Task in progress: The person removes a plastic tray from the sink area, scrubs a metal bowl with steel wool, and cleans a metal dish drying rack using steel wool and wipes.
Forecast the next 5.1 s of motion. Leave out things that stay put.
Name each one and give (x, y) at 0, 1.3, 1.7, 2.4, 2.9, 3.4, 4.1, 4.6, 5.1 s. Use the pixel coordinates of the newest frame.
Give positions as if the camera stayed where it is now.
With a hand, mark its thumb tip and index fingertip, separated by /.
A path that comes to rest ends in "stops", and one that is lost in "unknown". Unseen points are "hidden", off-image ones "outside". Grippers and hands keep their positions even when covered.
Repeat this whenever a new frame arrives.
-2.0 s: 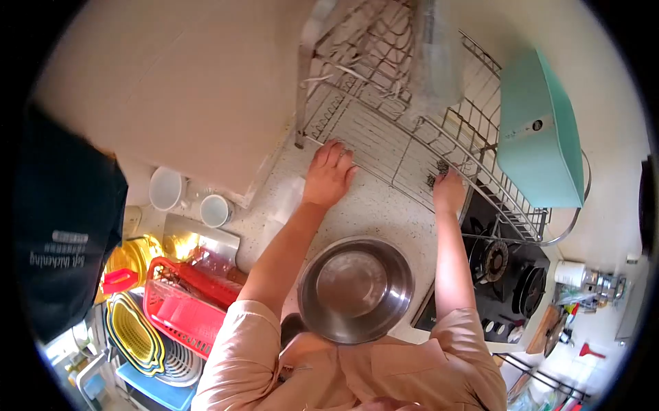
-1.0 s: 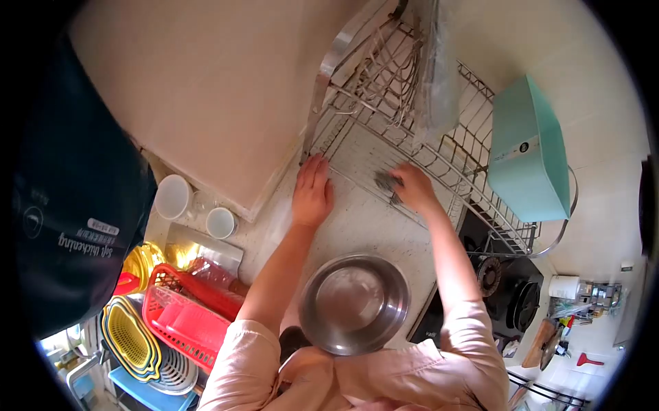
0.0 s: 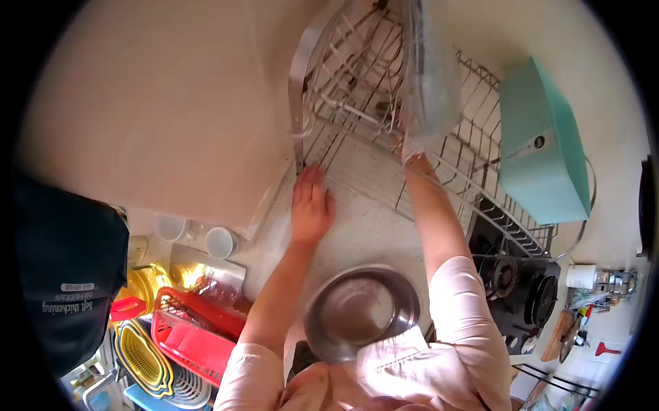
white cleaning wipe: hidden (438, 224) (434, 141) (400, 123) (390, 156) (345, 117) (344, 114) (342, 122) (393, 156)
left hand: (327, 191)/(322, 168) (353, 221)/(351, 209) (332, 231)/(331, 211) stops
right hand: (406, 127)/(402, 115) (468, 197)/(475, 188) (423, 154)/(427, 142) (387, 142)/(390, 136) (392, 151)/(387, 135) (352, 125)/(346, 112) (354, 140)/(351, 121) (344, 137)/(342, 120) (362, 166)/(361, 145)

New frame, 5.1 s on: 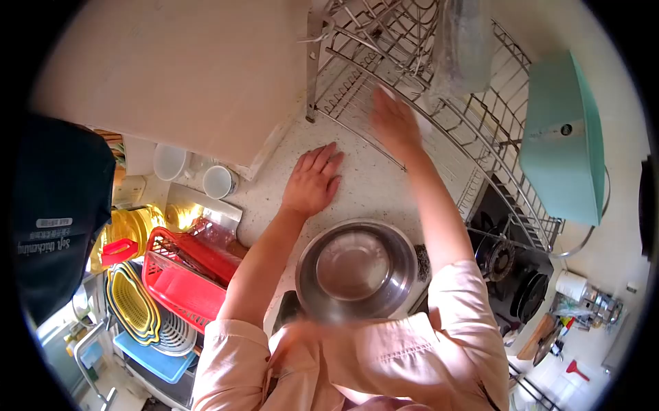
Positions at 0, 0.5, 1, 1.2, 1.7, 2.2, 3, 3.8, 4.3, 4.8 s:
white cleaning wipe: (410, 113) (439, 132) (440, 108) (448, 119) (470, 129) (458, 129) (471, 158) (471, 153) (399, 117) (384, 106)
right hand: (376, 118)/(378, 97) (456, 126)/(457, 125) (439, 117)/(441, 110) (464, 138)/(473, 133) (476, 135)/(479, 132) (444, 131)/(465, 128) (458, 168)/(476, 162) (469, 164)/(470, 170) (396, 122)/(402, 126) (376, 98)/(372, 104)

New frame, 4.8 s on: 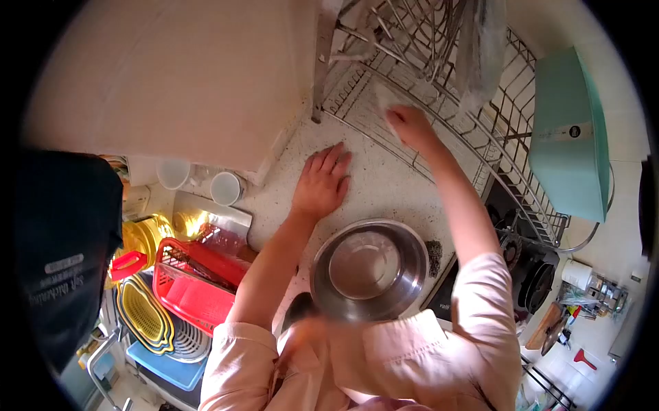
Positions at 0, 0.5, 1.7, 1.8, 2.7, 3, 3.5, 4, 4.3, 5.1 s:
white cleaning wipe: (388, 104) (401, 121) (405, 140) (406, 147) (416, 192) (446, 159) (437, 169) (419, 130) (435, 145) (428, 116)
two-tier metal dish rack: (448, 113) (448, 113) (448, 113) (448, 113) (444, 120) (439, 116) (437, 112) (437, 112) (437, 112) (455, 127)
left hand: (346, 180)/(347, 156) (347, 179)/(348, 155) (349, 181)/(355, 159) (349, 181)/(355, 159) (361, 139)/(358, 137) (362, 141)/(364, 133) (421, 193)/(436, 168) (442, 157)/(435, 127) (443, 183)/(449, 156) (446, 132)/(440, 107)
right hand: (380, 95)/(377, 103) (391, 130)/(397, 136) (389, 154)/(390, 136) (404, 164)/(400, 153) (408, 212)/(405, 191) (437, 152)/(453, 142) (424, 189)/(439, 166) (443, 233)/(449, 214) (528, 244)/(548, 242) (574, 255)/(567, 242)

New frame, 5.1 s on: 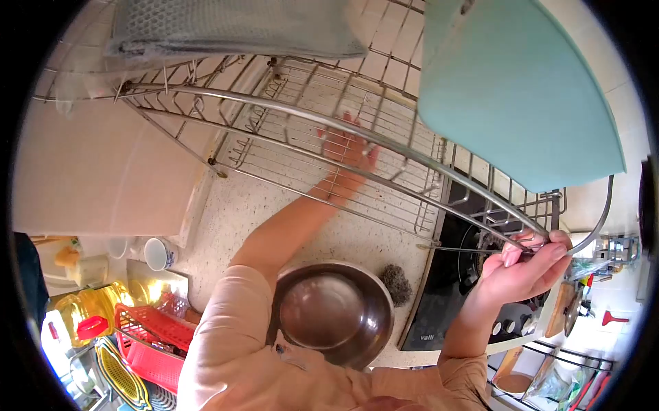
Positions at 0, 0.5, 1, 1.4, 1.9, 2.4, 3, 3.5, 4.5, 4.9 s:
white cleaning wipe: (348, 134) (312, 123) (324, 209) (292, 229) (294, 251) stops
mint green plastic bin: (517, 90) (517, 90) (517, 90) (517, 90) (517, 90) (517, 90) (527, 73) (631, 264) (484, 340) (453, 344)
clear plastic pack of gray cloths: (232, 31) (232, 31) (232, 31) (232, 31) outside hidden hidden (93, 290) (135, 333) (229, 382)
two-tier metal dish rack: (345, 134) (338, 132) (348, 125) (371, 108) stops
left hand: (375, 146)/(360, 120) (329, 147)/(327, 118) (316, 233)/(327, 217) (285, 254)/(282, 240) unknown
right hand: (568, 247)/(552, 232) (568, 239)/(548, 225) (549, 234)/(534, 225) (535, 280)/(556, 265) (529, 360)/(538, 350) (518, 354)/(522, 351) (586, 187)/(595, 161) (577, 375)/(591, 375) (453, 363)/(461, 359) outside/(454, 356)

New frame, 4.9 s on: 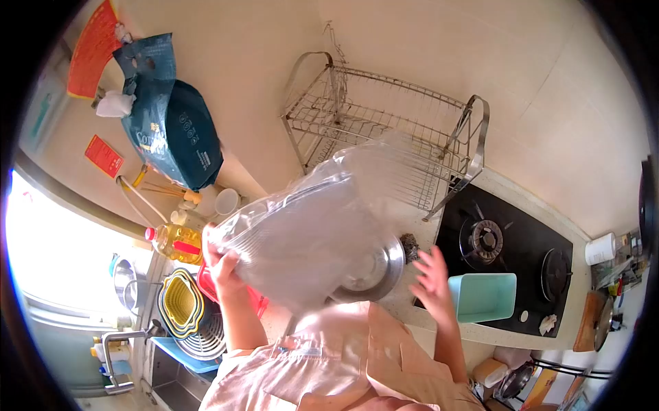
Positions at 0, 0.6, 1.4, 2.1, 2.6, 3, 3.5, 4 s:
white cleaning wipe: (347, 201) (347, 201) (347, 201) (347, 201) (343, 197) (386, 192) (412, 100) (397, 85)
clear plastic pack of gray cloths: (304, 236) (512, 280) (492, 288) stops
left hand: (234, 254)/(219, 227) (292, 137)/(275, 124) (308, 105)/(306, 98) (320, 239)/(315, 239) (342, 208)/(342, 199) (378, 210)/(380, 202) (342, 180)/(343, 166) (360, 145)/(362, 130)
right hand: (410, 285)/(429, 251) (520, 308)/(518, 299) (491, 289)/(505, 276) (383, 247)/(385, 240) (421, 245)/(424, 237) (390, 199)/(390, 191) (414, 103)/(410, 83) (397, 102)/(399, 105)

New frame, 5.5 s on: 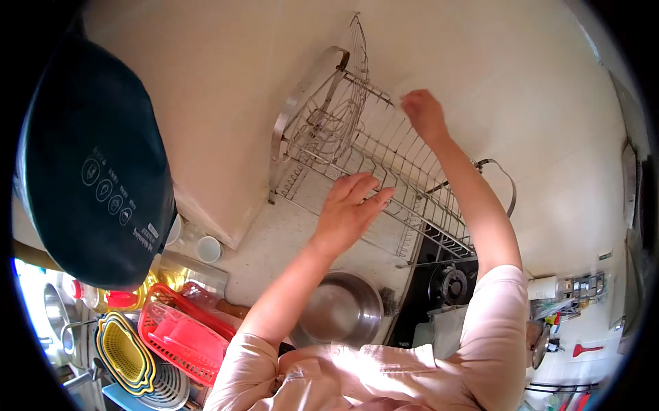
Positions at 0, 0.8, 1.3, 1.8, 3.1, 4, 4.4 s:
white cleaning wipe: (405, 96) (421, 125) (437, 217) (408, 158) (415, 167) (438, 185) (458, 141)
left hand: (379, 204)/(391, 193) (374, 212)/(386, 197) (416, 227)/(423, 205) (399, 156)/(401, 151) (399, 171)/(398, 165) (429, 176)/(430, 167) (440, 158)/(437, 154)
right hand: (403, 106)/(402, 107) (433, 131)/(433, 121) (470, 263)/(473, 243) (440, 240)/(446, 218) (448, 237)/(451, 222) stops

